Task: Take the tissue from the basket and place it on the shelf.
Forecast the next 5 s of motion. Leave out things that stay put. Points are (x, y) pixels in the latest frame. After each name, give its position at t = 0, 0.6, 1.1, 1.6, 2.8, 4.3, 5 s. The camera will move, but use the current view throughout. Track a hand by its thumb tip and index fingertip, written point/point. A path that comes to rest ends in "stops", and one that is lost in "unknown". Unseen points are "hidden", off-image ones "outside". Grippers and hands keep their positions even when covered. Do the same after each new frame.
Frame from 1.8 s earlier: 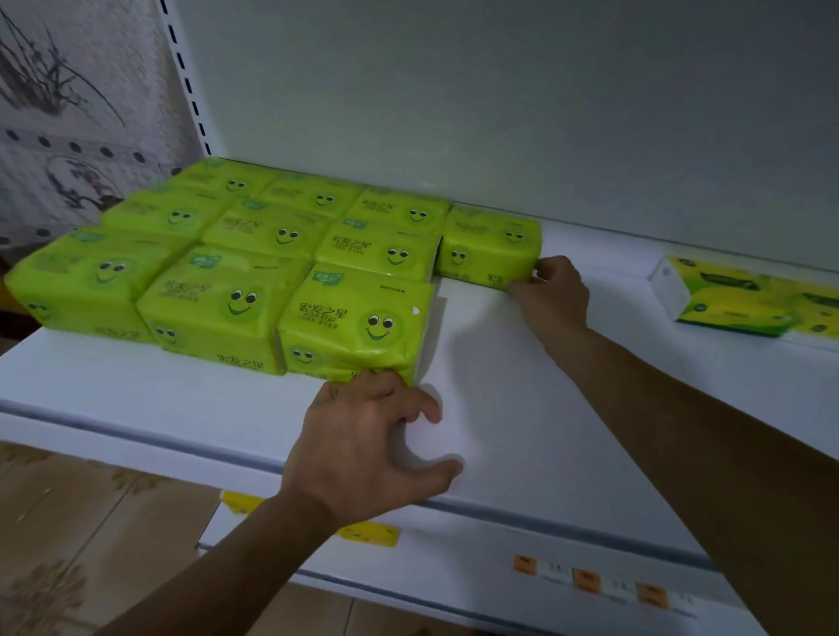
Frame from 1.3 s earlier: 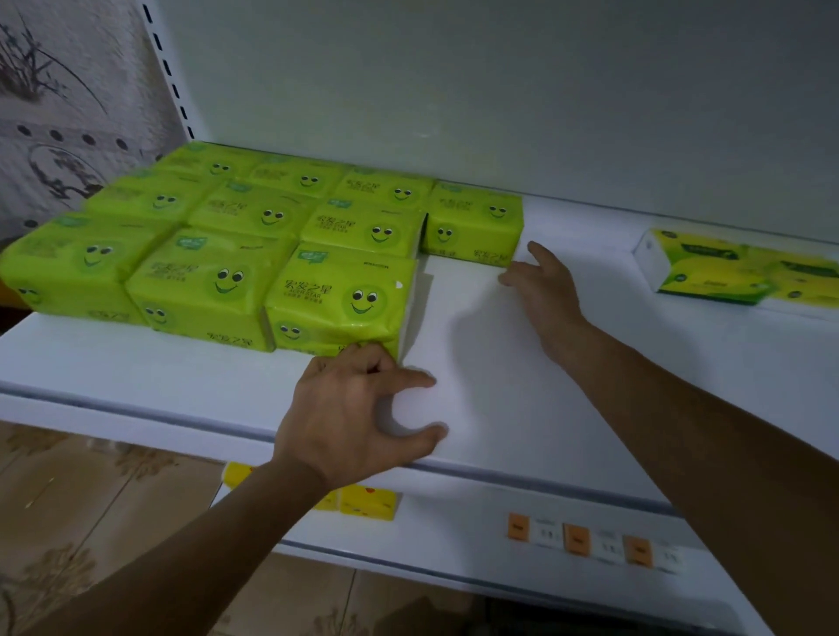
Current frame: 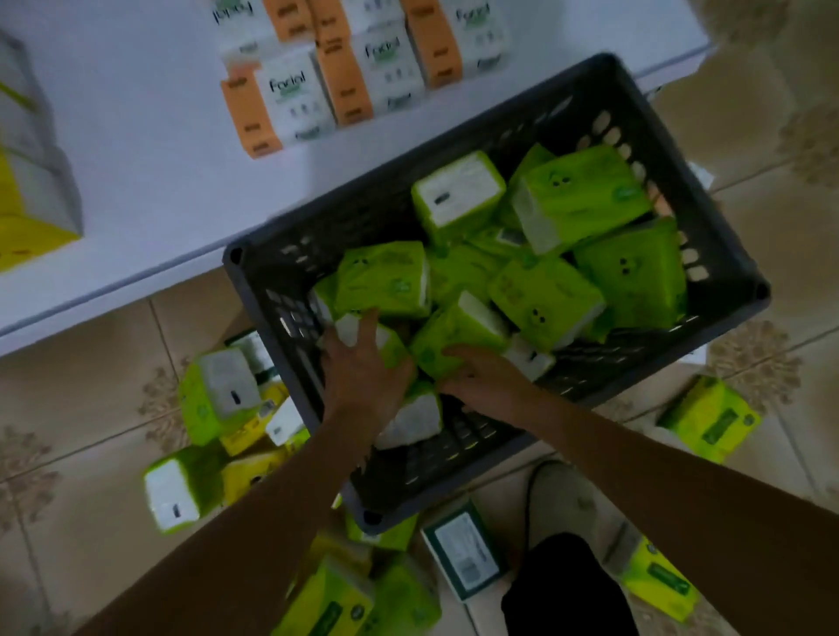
green smiley tissue pack: (371, 344) (381, 374) hidden hidden hidden hidden hidden
left hand: (410, 345)/(366, 297) (426, 299)/(393, 257) unknown
right hand: (438, 383)/(440, 370) (403, 368)/(401, 331) unknown

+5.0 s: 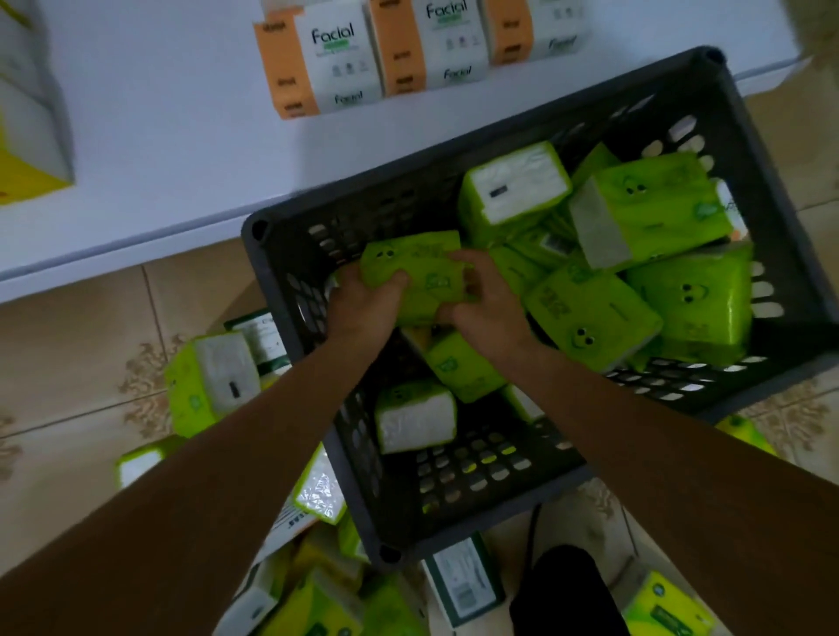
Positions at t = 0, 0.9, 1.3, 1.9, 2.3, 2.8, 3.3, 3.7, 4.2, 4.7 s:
green smiley tissue pack: (416, 416) (416, 416) (416, 416) (416, 416) (416, 416) (416, 416) (416, 416) (416, 416) (416, 416) (457, 422)

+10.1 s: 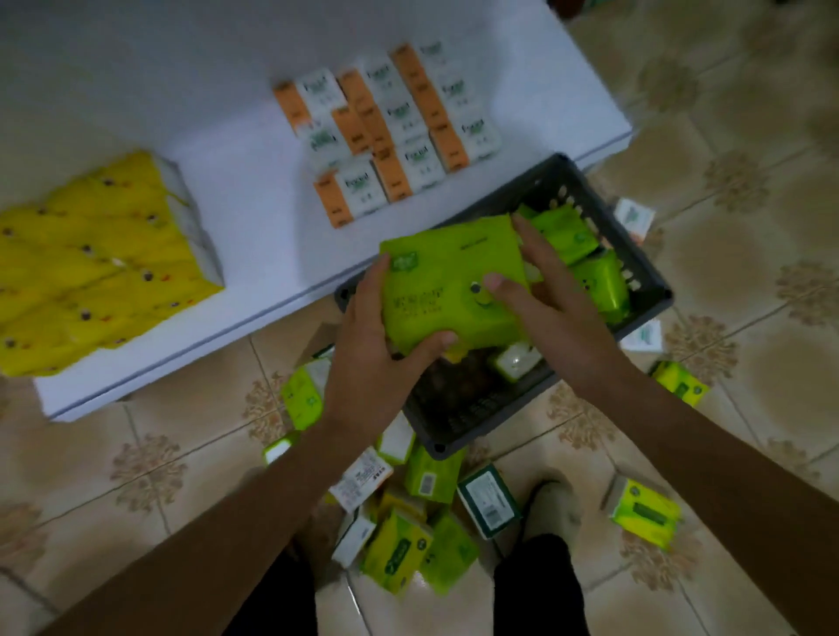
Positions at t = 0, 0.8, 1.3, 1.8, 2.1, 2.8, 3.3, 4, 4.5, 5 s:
green smiley tissue pack: (533, 302) (533, 302) (533, 302) (533, 302) (533, 302) (533, 302) (533, 302) (528, 314) (445, 259) hidden

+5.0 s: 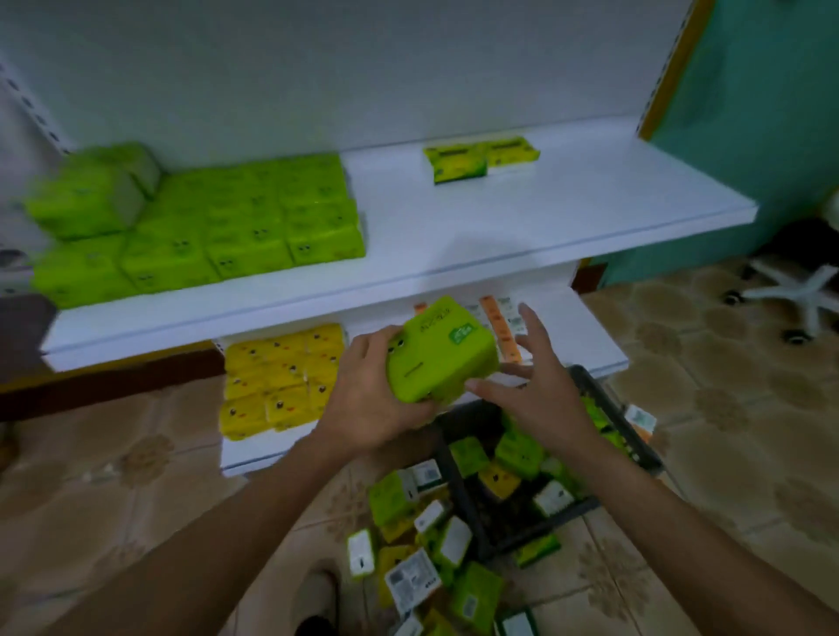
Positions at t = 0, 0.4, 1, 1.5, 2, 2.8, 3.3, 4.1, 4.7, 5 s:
green smiley tissue pack: (440, 351) (170, 279) (18, 216) (44, 236) stops
left hand: (435, 407)/(403, 326) (112, 358)/(114, 235) outside (54, 333)/(52, 308) (93, 305)/(94, 273) (352, 380)/(359, 345) (385, 374)/(396, 347) (407, 414)/(416, 394) (421, 420)/(427, 401) (441, 425)/(446, 404)
right hand: (465, 380)/(514, 298) (192, 333)/(176, 219) (29, 241)/(50, 182) (38, 252)/(67, 207) (130, 250)/(165, 195) (478, 372)/(517, 335) (477, 387)/(508, 361) (494, 416)/(504, 406) (496, 425)/(512, 411) (503, 423)/(512, 416)

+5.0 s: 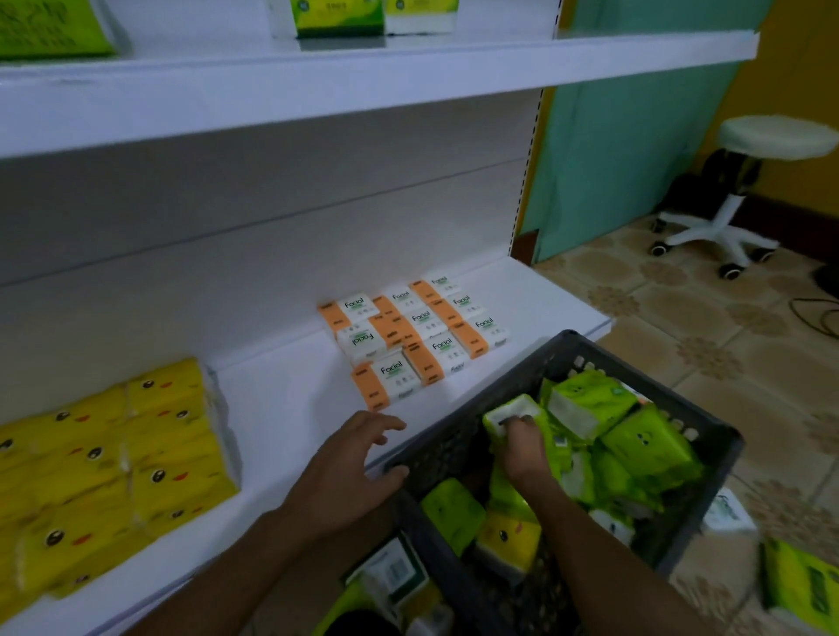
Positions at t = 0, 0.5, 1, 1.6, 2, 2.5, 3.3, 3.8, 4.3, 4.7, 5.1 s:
green smiley tissue pack: (516, 422) (478, 287) hidden hidden outside outside outside hidden hidden hidden hidden
green smiley tissue pack: (454, 514) (454, 514) (454, 514) (454, 514) (454, 514) (454, 514) (454, 514) (454, 514) (454, 514) (464, 501) (460, 500)
left hand: (415, 472)/(414, 425) (471, 379)/(429, 245) outside unknown
right hand: (504, 442)/(511, 426) (484, 294)/(517, 278) unknown

